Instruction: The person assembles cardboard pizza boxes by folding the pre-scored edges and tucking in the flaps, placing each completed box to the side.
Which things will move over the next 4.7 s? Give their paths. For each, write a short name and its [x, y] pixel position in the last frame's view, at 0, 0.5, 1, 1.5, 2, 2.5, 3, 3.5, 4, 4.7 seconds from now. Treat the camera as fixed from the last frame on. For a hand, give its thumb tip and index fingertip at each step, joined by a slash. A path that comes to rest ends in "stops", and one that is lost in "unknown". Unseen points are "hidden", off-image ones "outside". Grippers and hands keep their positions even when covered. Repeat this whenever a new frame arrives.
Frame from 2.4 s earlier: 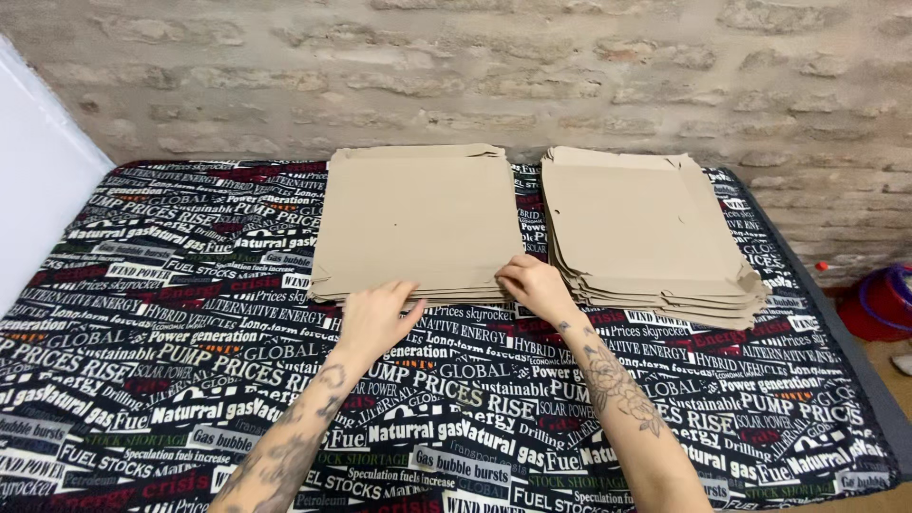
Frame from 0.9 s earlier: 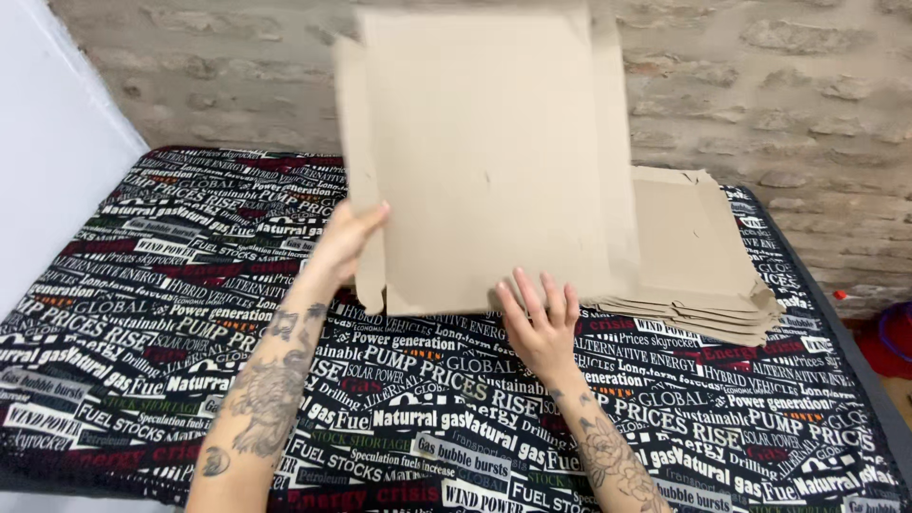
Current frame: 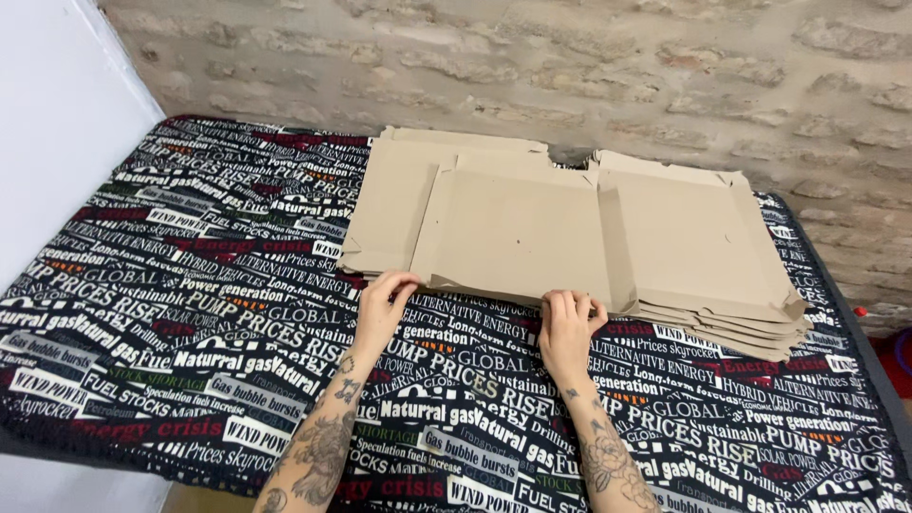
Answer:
cardboard pizza box base: [522, 235] [494, 244] [484, 241] [462, 235] [517, 240] [530, 245] [493, 235] [476, 233] [494, 238] [525, 245]
left hand: [413, 285]/[421, 280] [403, 291]/[410, 288] [394, 285]/[401, 278] [460, 330]/[463, 317] [444, 302]/[437, 301] [426, 290]/[425, 291] [395, 280]/[396, 275] [484, 359]/[476, 321] [456, 337]/[443, 311] [443, 306]/[439, 307]
right hand: [544, 303]/[543, 303] [521, 311]/[517, 309] [503, 317]/[508, 313] [475, 335]/[479, 336] [533, 307]/[530, 304] [515, 315]/[512, 312] [552, 322]/[554, 322] [488, 355]/[490, 328] [536, 311]/[528, 307] [516, 317]/[518, 316]

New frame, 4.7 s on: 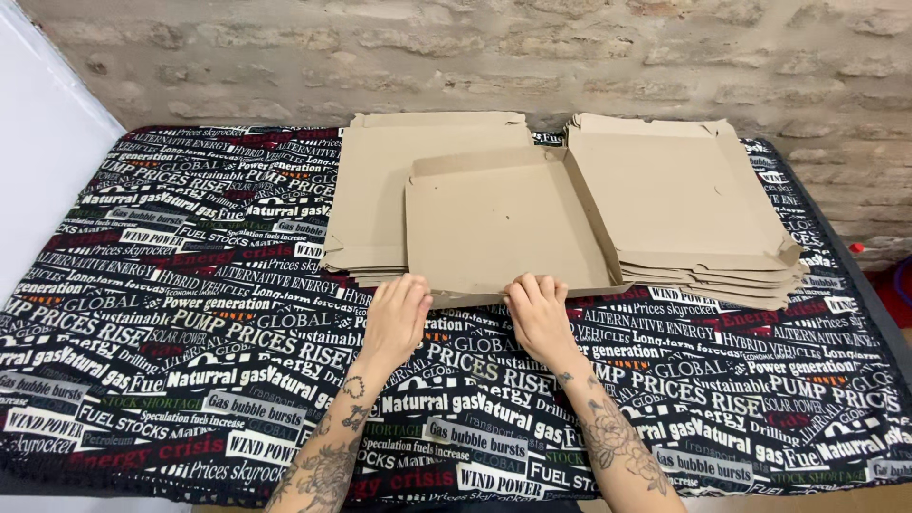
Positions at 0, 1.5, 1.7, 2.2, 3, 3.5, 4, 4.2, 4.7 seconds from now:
cardboard pizza box base: [506, 225] [390, 182] stops
cardboard pizza box lid: [675, 192] [675, 197] [603, 236] [571, 228] [587, 234] [630, 273] [614, 260] [611, 261] [618, 259]
left hand: [430, 297]/[426, 299] [340, 246]/[319, 209] [482, 300]/[498, 255] [469, 274]/[476, 277] [486, 291]/[490, 292] [500, 300]/[510, 267] [521, 342]/[530, 339] [516, 325]/[516, 323] [512, 316]/[510, 316]
right hand: [506, 299]/[508, 298] [605, 235]/[604, 241] [513, 280]/[513, 288] [570, 293]/[571, 292] [561, 306]/[557, 306] [585, 343]/[591, 346] [523, 278]/[521, 279] [564, 369]/[562, 331] [615, 334]/[613, 339]

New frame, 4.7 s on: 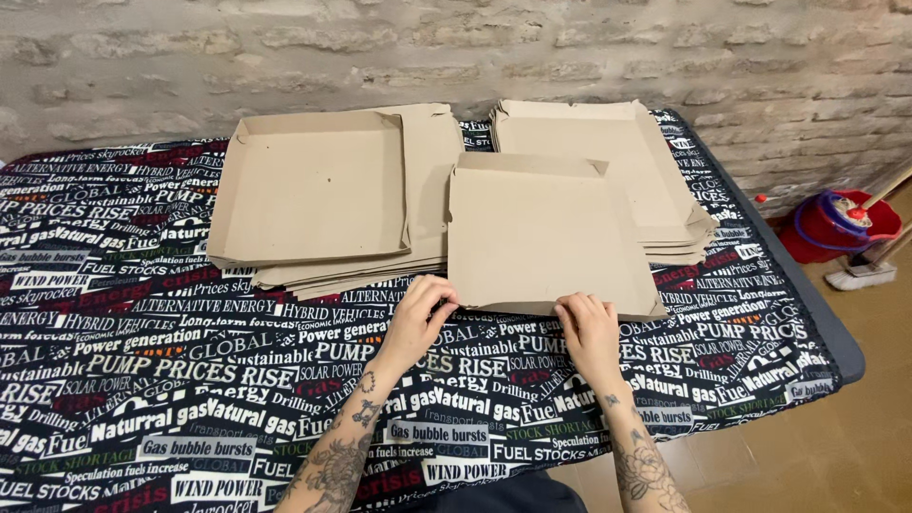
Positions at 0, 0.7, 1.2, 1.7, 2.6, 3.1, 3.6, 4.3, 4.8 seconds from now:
cardboard pizza box base: [315, 188] [315, 188] [315, 188] [315, 188] [315, 188] [315, 188] [315, 188] [322, 201] [420, 204]
cardboard pizza box lid: [549, 235] [552, 242] [570, 257] [536, 235] [551, 243] [553, 249] [593, 255] [563, 262] [593, 122]
left hand: [456, 304]/[454, 306] [462, 310]/[463, 312] [457, 303]/[457, 276] [481, 331]/[487, 325] [458, 307]/[456, 307] [470, 321]/[468, 319] [373, 312]/[387, 258] [252, 300]/[239, 305] [353, 306]/[345, 307]
right hand: [557, 307]/[556, 312] [539, 321]/[536, 322] [550, 334]/[555, 335] [464, 263]/[460, 257] [541, 324]/[537, 323] [650, 336]/[708, 333] [604, 324]/[599, 325] [599, 295]/[597, 290] [624, 167]/[626, 120]

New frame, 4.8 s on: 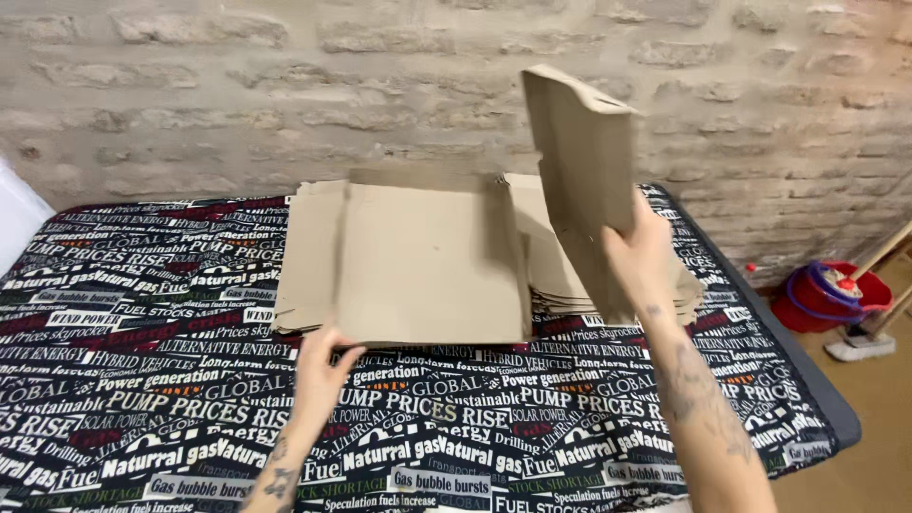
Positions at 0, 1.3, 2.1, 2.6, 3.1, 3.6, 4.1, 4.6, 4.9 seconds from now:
cardboard pizza box base: [430, 259] [441, 294] [443, 295] [443, 293] [444, 292] [450, 287] hidden hidden hidden
cardboard pizza box lid: [584, 192] [448, 283] [448, 281] [448, 279] [446, 279] [450, 277] [453, 278] [453, 275] [450, 282]
left hand: [364, 351]/[356, 352] [380, 352]/[359, 331] [380, 346]/[356, 287] [387, 351]/[355, 283] [381, 335]/[357, 287] [390, 346]/[365, 299] [388, 351]/[367, 306] [383, 356]/[369, 307] [371, 330]/[350, 305]
right hand: [612, 230]/[612, 191] [437, 348]/[413, 323] [514, 399]/[536, 316] [510, 386]/[535, 310] [512, 368]/[526, 319] [509, 366]/[531, 332] [537, 354]/[533, 333] [539, 360]/[537, 338] [528, 344]/[549, 323]

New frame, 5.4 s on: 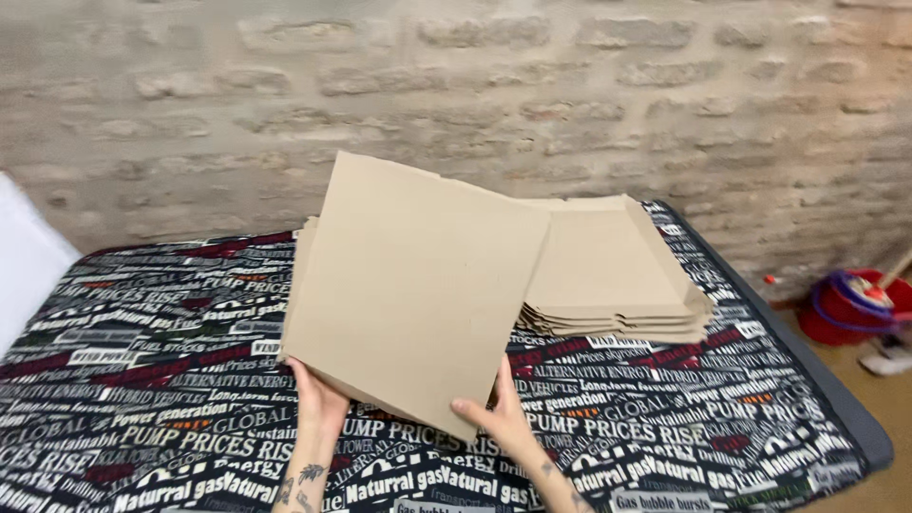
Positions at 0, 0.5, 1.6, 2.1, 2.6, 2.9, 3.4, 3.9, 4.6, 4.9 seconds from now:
cardboard pizza box base: hidden [338, 346] [365, 349] [144, 343] [108, 299] stops
cardboard pizza box lid: [416, 292] [345, 329] [365, 349] [145, 346] [110, 303] stops
cardboard pizza box base: hidden [385, 284] [385, 284] [385, 284] [385, 284] [385, 284] [385, 284] [383, 274] [429, 268] [470, 315]
left hand: [285, 357]/[317, 331] [224, 368]/[257, 326] [122, 404]/[191, 366] [136, 406]/[78, 436] [125, 331]/[55, 357] [129, 322]/[78, 319] [451, 355]/[430, 313] [357, 327]/[377, 306] [337, 295]/[325, 283] [364, 341]/[369, 322]
right hand: [451, 404]/[499, 346] [404, 453]/[412, 417] [444, 367]/[446, 348] [292, 388]/[308, 337] [547, 362]/[534, 347] [500, 373]/[517, 334] [480, 384]/[481, 344] [480, 384]/[480, 342] [475, 377]/[465, 368] [494, 381]/[479, 373]

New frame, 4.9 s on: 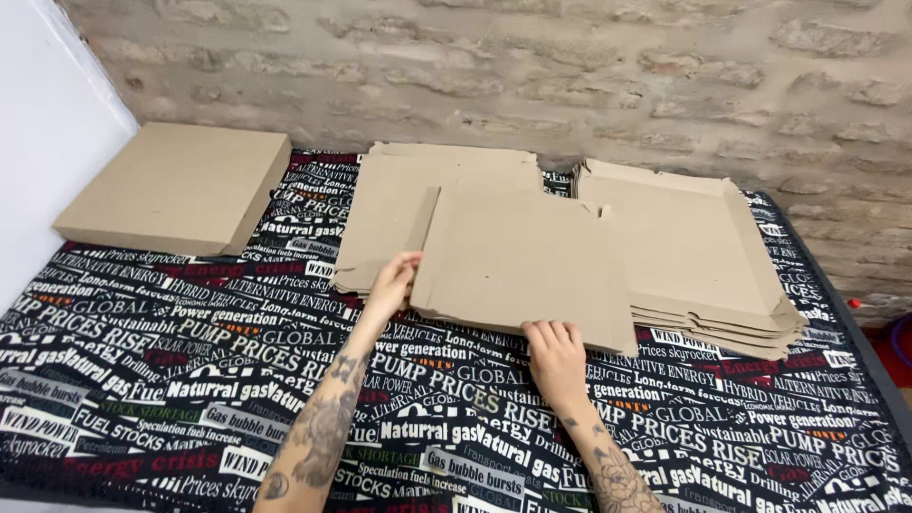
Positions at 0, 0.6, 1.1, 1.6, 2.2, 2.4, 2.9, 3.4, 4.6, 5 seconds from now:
cardboard pizza box base: [523, 268] [524, 258] [531, 256] [513, 274] [535, 265] [532, 276] [510, 276] [519, 251] [496, 247] [427, 227]
left hand: [412, 272]/[419, 254] [421, 311]/[423, 304] [441, 306]/[439, 306] [479, 362]/[481, 342] [465, 354]/[468, 329] [440, 331]/[440, 328] [402, 295]/[397, 275] [457, 340]/[454, 330] [434, 325]/[434, 319] [342, 294]/[336, 286]
right hand: [535, 339]/[521, 327] [544, 322]/[541, 324] [527, 328]/[528, 328] [490, 367]/[492, 364] [543, 349]/[536, 347] [532, 356]/[529, 354] [597, 344]/[578, 339] [526, 328]/[531, 327] [532, 329]/[535, 317] [611, 296]/[613, 293]

